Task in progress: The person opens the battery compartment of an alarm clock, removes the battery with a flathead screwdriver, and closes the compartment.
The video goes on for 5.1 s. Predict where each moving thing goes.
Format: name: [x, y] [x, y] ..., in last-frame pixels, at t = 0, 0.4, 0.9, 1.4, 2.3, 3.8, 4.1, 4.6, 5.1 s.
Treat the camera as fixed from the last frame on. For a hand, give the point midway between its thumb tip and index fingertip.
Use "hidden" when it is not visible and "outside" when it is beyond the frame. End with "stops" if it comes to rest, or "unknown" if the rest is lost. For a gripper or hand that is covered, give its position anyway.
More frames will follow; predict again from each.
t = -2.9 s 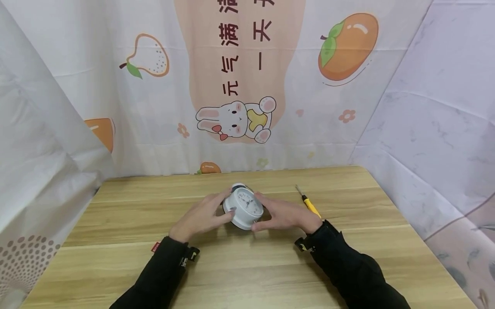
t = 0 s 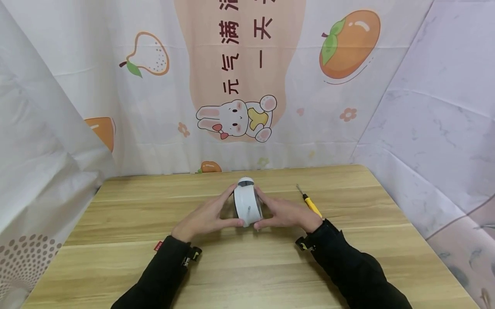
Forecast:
right hand: [259, 206] [258, 206] [256, 216] [257, 220] [257, 199] stops

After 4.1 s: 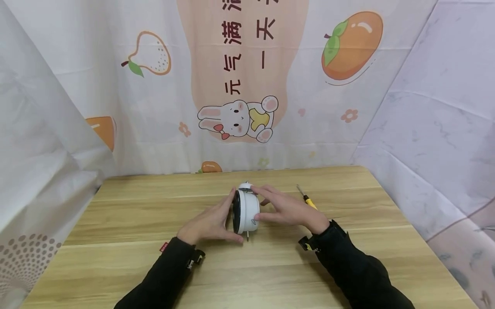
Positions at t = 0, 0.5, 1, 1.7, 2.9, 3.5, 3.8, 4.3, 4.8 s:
right hand: [256, 203] [257, 202] [258, 203] [260, 207] [261, 218] [261, 217] [262, 216] [266, 204] [263, 204]

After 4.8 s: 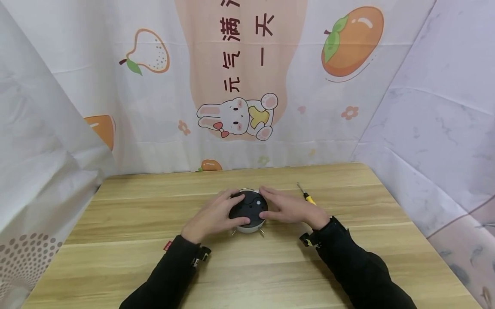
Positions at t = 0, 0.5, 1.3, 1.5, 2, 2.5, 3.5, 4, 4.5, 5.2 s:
left hand: [251, 210] [253, 213] [255, 217] [254, 217] [253, 221] [253, 220] [254, 220] [253, 220] stops

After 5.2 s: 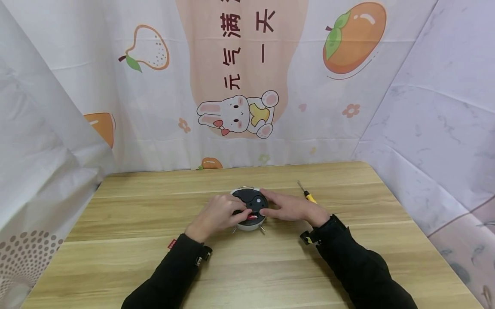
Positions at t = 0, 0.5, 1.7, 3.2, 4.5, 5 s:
black battery cover: [247, 211] [248, 211] [247, 211] [248, 210] [225, 200] [225, 202]
left hand: [252, 215] [252, 215] [254, 212] [252, 214] [226, 203] [225, 206]

